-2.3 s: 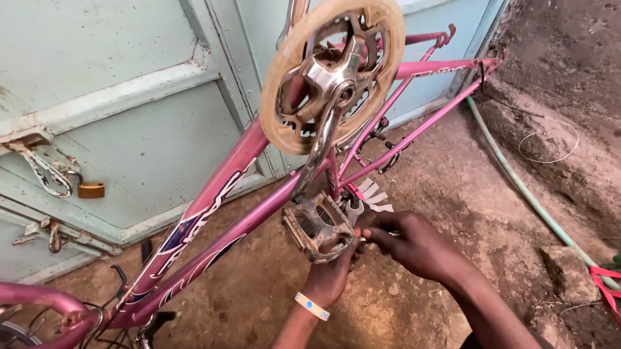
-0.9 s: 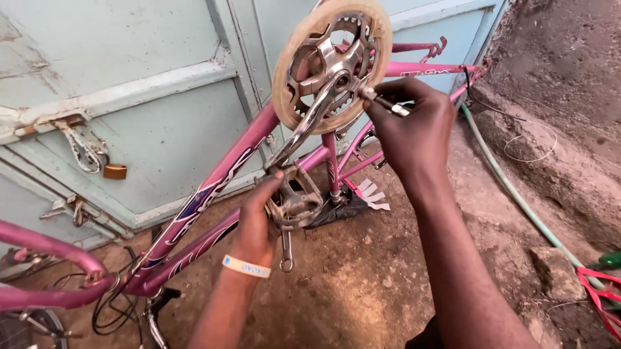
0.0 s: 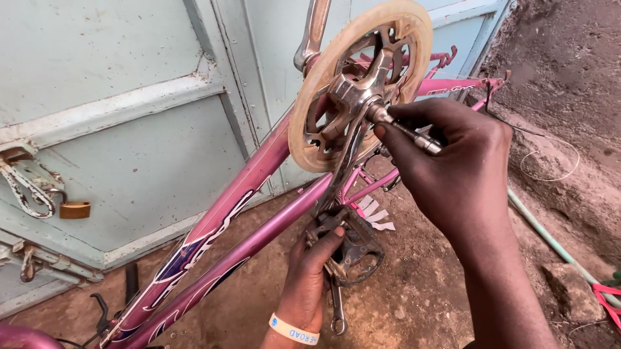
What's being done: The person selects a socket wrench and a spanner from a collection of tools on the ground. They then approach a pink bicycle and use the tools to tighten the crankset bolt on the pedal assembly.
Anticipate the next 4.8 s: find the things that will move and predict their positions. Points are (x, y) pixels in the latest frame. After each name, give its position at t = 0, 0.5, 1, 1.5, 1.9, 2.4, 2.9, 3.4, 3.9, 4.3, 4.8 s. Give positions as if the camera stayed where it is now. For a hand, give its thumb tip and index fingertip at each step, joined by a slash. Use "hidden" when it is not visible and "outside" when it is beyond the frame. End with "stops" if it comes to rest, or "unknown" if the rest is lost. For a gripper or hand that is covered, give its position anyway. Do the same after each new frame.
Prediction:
metal socket tool (crank puller): (404, 129) (399, 130) (397, 132) (397, 129) (396, 130) (396, 133) (396, 132) (397, 129) (394, 129) (393, 124) (379, 119)
silver combination spanner: (336, 293) (336, 299) (341, 299) (340, 301) (341, 302) (345, 303) (336, 311) (339, 303) (341, 306) (345, 304) (345, 315)
left hand: (342, 229)/(340, 212) (340, 233)/(339, 218) (345, 234)/(344, 215) (342, 234)/(342, 217) (346, 237)/(341, 214) (355, 233)/(345, 225) (352, 234)/(342, 222) (353, 232)/(340, 218) (357, 234)/(349, 225) (356, 234)/(348, 226) (354, 239)/(347, 231)
right hand: (380, 125)/(387, 113) (376, 131)/(382, 107) (375, 132)/(381, 116) (373, 125)/(384, 110) (376, 127)/(388, 110) (380, 139)/(379, 118) (373, 137)/(378, 119) (379, 126)/(378, 119) (374, 134)/(383, 122) (376, 122)/(376, 127) (371, 140)/(392, 144)

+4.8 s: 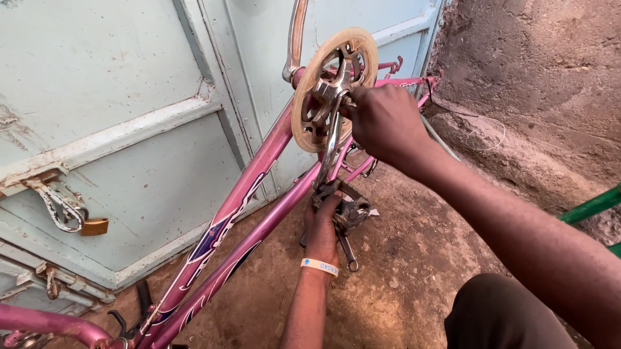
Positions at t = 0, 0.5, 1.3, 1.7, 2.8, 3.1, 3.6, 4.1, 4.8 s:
left hand: (344, 187)/(338, 188) (342, 190)/(335, 186) (341, 191)/(337, 191) (336, 195)/(332, 191) (335, 194)/(327, 187) (332, 197)/(325, 191) (329, 199)/(317, 193) (323, 203)/(315, 195) (333, 193)/(310, 192)
right hand: (345, 116)/(360, 119) (356, 121)/(361, 115) (346, 113)/(356, 113) (342, 111)/(357, 120) (351, 101)/(347, 118) (344, 88)/(356, 119) (346, 118)/(354, 106) (349, 111)/(355, 112) (349, 98)/(349, 108)

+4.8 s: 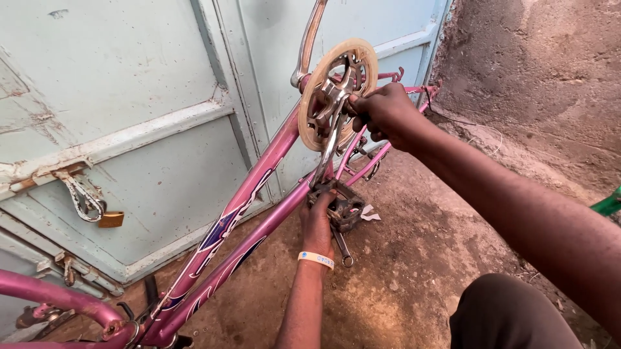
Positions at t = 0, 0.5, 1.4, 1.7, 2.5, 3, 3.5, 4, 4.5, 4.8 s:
left hand: (335, 189)/(314, 190) (337, 188)/(313, 190) (328, 197)/(319, 191) (326, 201)/(318, 195) (330, 198)/(319, 191) (333, 192)/(326, 185) (330, 201)/(318, 194) (329, 197)/(319, 191) (324, 202)/(318, 196) (325, 199)/(315, 195)
right hand: (352, 102)/(352, 112) (354, 122)/(366, 120) (352, 101)/(358, 124) (348, 120)/(361, 123) (348, 120)/(355, 109) (348, 99)/(348, 116) (352, 115)/(354, 114) (341, 117)/(357, 129) (342, 114)/(356, 108) (341, 113)/(357, 124)

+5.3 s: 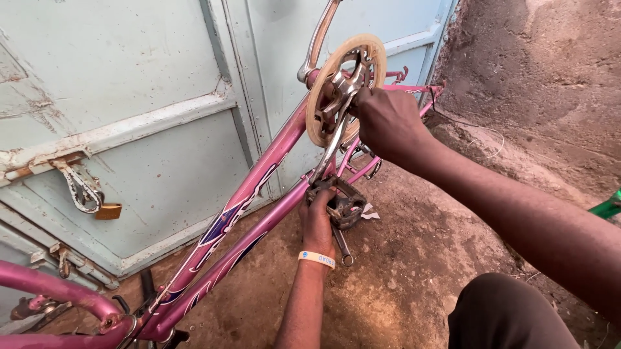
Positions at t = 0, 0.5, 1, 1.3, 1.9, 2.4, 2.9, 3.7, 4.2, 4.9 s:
metal socket tool (crank puller): (356, 99) (363, 97) (361, 96) (365, 100) (362, 99) (363, 99) (366, 99) (396, 94) (397, 97) (389, 98)
silver combination spanner: (340, 239) (341, 240) (343, 235) (343, 238) (344, 237) (304, 183) (326, 153) (367, 97) (367, 130) (442, 138)
bicycle crankset with chainring and pedals: (346, 92) (348, 91) (348, 88) (347, 92) (348, 89) (351, 89) (353, 83) (375, 70) (375, 70) (367, 77)
left hand: (331, 194)/(320, 189) (335, 192)/(326, 185) (337, 190)/(325, 186) (338, 188)/(326, 184) (340, 188)/(330, 182) (338, 171)/(326, 182) (387, 124)/(362, 101) (409, 105)/(379, 79) (414, 108)/(384, 81) (412, 110)/(358, 95)
right hand: (365, 116)/(371, 113) (352, 99)/(365, 106) (362, 94)/(363, 113) (359, 109)/(365, 102) (363, 93)/(361, 111) (353, 107)/(362, 99) (367, 73)/(366, 82) (375, 133)/(366, 137) (368, 164)/(355, 149) (436, 127)/(431, 138)

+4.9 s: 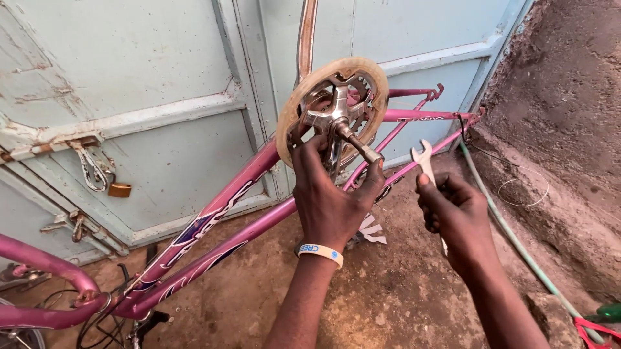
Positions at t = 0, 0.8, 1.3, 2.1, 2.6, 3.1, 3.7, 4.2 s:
metal socket tool (crank puller): (359, 144) (358, 149) (359, 148) (360, 144) (354, 145) (346, 147) (351, 148) (352, 144)
silver combination spanner: (434, 194) (423, 96) (385, 54) (356, 155) (400, 166) (385, 179) (380, 185) (421, 124)
bicycle crankset with chainring and pedals: (335, 117) (330, 122) (329, 124) (330, 119) (325, 119) (317, 120) (321, 118) (322, 115)
left hand: (380, 165)/(326, 135) (380, 169)/(326, 147) (380, 165)/(322, 143) (390, 167)/(329, 146) (373, 165)/(324, 147) (367, 162)/(314, 135) (374, 166)/(318, 133) (373, 158)/(319, 130)
right hand: (427, 180)/(422, 190) (385, 115)/(385, 116) (379, 102)/(369, 117) (355, 154)/(350, 157) (389, 129)/(380, 149) (338, 129)/(343, 138) (343, 122)/(348, 130) (377, 128)/(374, 124)

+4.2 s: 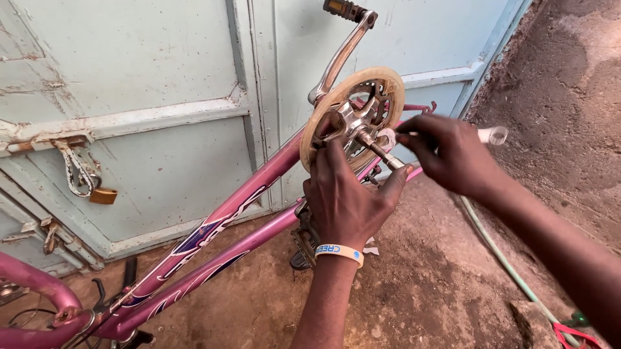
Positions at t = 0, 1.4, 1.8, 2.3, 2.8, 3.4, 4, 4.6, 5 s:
metal socket tool (crank puller): (381, 153) (391, 158) (387, 152) (392, 155) (400, 168) (388, 156) stops
silver combination spanner: (441, 137) (395, 75) (379, 151) (430, 150) (381, 70) (365, 161) (436, 61) (367, 159) (441, 135)
left hand: (406, 167)/(344, 139) (414, 170)/(353, 142) (408, 168)/(354, 138) (415, 168)/(355, 139) (413, 169)/(351, 139) (411, 170)/(353, 143) (413, 167)/(352, 145) (412, 171)/(354, 144) (421, 175)/(354, 141)
right hand: (398, 140)/(394, 135) (397, 126)/(384, 136) (380, 159)/(370, 155) (410, 153)/(401, 149) (387, 123)/(398, 134) (364, 173)/(358, 173) (398, 122)/(398, 132) (371, 159)/(365, 160) (403, 140)/(405, 137)

